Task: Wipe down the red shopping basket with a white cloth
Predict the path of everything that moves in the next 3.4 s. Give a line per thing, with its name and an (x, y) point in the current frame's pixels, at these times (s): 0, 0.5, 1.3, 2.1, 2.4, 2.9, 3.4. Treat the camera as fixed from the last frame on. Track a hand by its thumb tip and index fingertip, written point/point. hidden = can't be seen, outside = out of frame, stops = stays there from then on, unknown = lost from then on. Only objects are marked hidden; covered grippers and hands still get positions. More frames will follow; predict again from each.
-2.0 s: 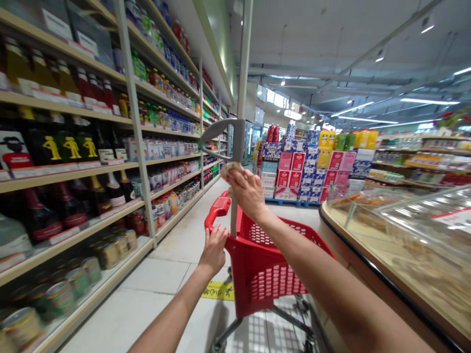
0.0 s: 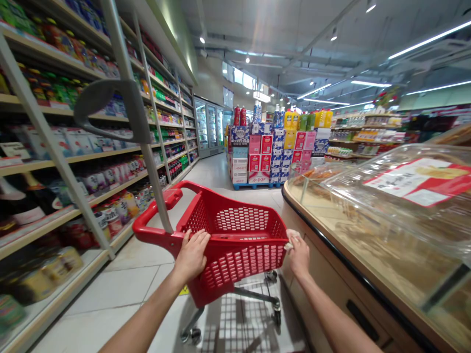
white cloth: (292, 238) (282, 253) (263, 270) (246, 274) (238, 275) (220, 255) (187, 248)
left hand: (201, 255)/(212, 237) (202, 254)/(213, 238) (202, 256)/(212, 240) (202, 259)/(213, 241) (202, 261)/(214, 242) (189, 267)/(204, 248) (155, 251)/(171, 230)
right hand: (285, 250)/(278, 238) (285, 265)/(279, 257) (266, 271)/(256, 263) (250, 272)/(239, 263) (242, 273)/(232, 268) (227, 270)/(218, 259) (189, 257)/(179, 251)

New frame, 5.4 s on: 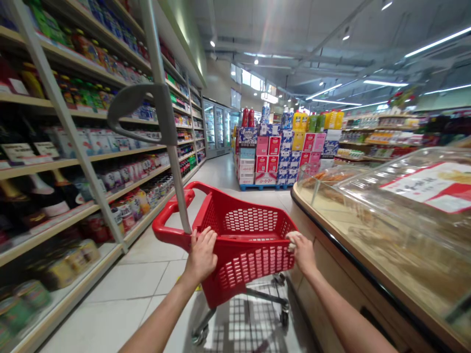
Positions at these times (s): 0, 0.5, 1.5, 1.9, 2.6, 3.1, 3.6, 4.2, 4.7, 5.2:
white cloth: hidden (292, 232) (284, 278) (275, 270) (255, 260) (249, 275) (237, 254) (228, 273) (202, 259) (191, 235)
left hand: (212, 252)/(219, 235) (208, 249)/(214, 235) (228, 257)/(235, 240) (228, 258)/(235, 240) (223, 260)/(234, 241) (210, 263)/(221, 240) (210, 262)/(220, 240) (194, 258)/(204, 238) (160, 253)/(174, 231) (162, 253)/(175, 231)

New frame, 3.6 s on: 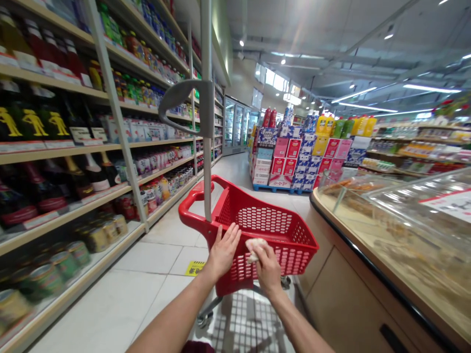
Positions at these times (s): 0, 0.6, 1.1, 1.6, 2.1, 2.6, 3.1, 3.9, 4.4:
white cloth: (255, 248) (245, 264) (224, 246) (218, 222) (243, 232) (291, 240) (303, 240) (279, 243) (240, 221)
left hand: (231, 250)/(241, 232) (218, 244)/(227, 227) (190, 234)/(202, 216) (192, 234)/(203, 216) (227, 240)/(237, 226) (239, 247)/(249, 231) (242, 247)/(249, 230) (255, 253)/(262, 234) (236, 219)/(230, 204)
right hand: (260, 261)/(252, 252) (249, 265)/(240, 258) (227, 255)/(219, 247) (221, 236)/(216, 223) (256, 237)/(247, 230) (297, 246)/(286, 235) (302, 248)/(292, 236) (295, 251)/(283, 243) (255, 237)/(255, 217)

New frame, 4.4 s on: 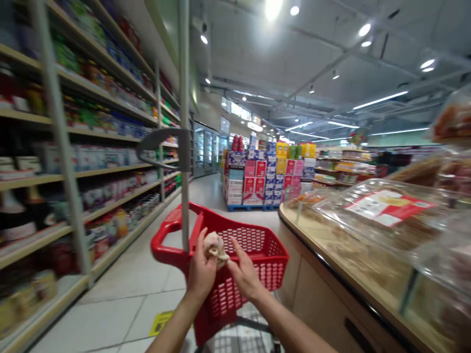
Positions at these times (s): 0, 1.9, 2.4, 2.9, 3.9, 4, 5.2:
white cloth: (215, 248) (236, 261) (262, 244) (274, 252) (294, 264) (293, 272) (294, 288)
left hand: (212, 247)/(205, 232) (232, 268)/(240, 260) unknown
right hand: (231, 261)/(230, 241) (245, 279)/(240, 256) (266, 250)/(262, 241) unknown

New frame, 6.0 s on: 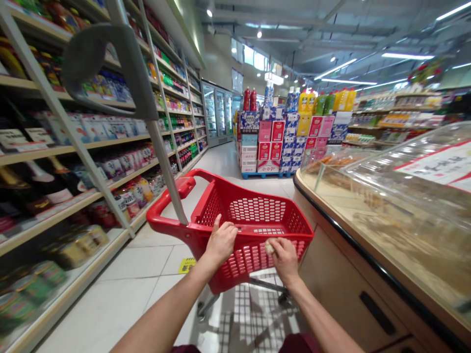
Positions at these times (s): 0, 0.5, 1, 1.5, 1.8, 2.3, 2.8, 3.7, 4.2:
white cloth: (272, 247) (270, 248) (260, 270) (244, 236) (236, 264) (199, 239) (205, 229) (233, 227) (256, 225)
left hand: (231, 233)/(238, 236) (231, 235)/(238, 238) (230, 239)/(238, 234) (208, 242)/(219, 228) (200, 247)/(211, 234) (167, 240)/(179, 218) (166, 241)/(179, 219) (213, 240)/(222, 223) (215, 237)/(222, 223)
right hand: (277, 253)/(270, 246) (272, 249)/(268, 244) (266, 265)/(258, 260) (248, 252)/(241, 246) (241, 266)/(232, 261) (207, 256)/(197, 250) (217, 235)/(207, 222) (244, 234)/(237, 225) (268, 232)/(260, 226)

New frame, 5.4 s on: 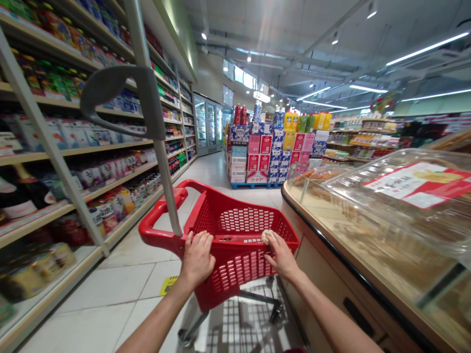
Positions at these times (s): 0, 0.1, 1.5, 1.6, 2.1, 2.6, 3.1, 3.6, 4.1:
white cloth: (267, 237) (280, 236) (261, 240) (262, 240) (291, 239) (273, 239) (247, 238) (270, 237) (282, 239)
left hand: (210, 253)/(216, 239) (209, 253)/(216, 238) (209, 253)/(215, 239) (209, 254)/(216, 239) (213, 255)/(220, 240) (214, 258)/(221, 240) (214, 260)/(222, 239) (207, 260)/(217, 239) (211, 267)/(219, 241)
right hand: (271, 251)/(267, 237) (285, 248)/(278, 237) (279, 249)/(267, 236) (280, 250)/(267, 236) (287, 251)/(276, 235) (282, 251)/(270, 235) (267, 249)/(256, 236) (280, 247)/(268, 234) (279, 248)/(269, 233)

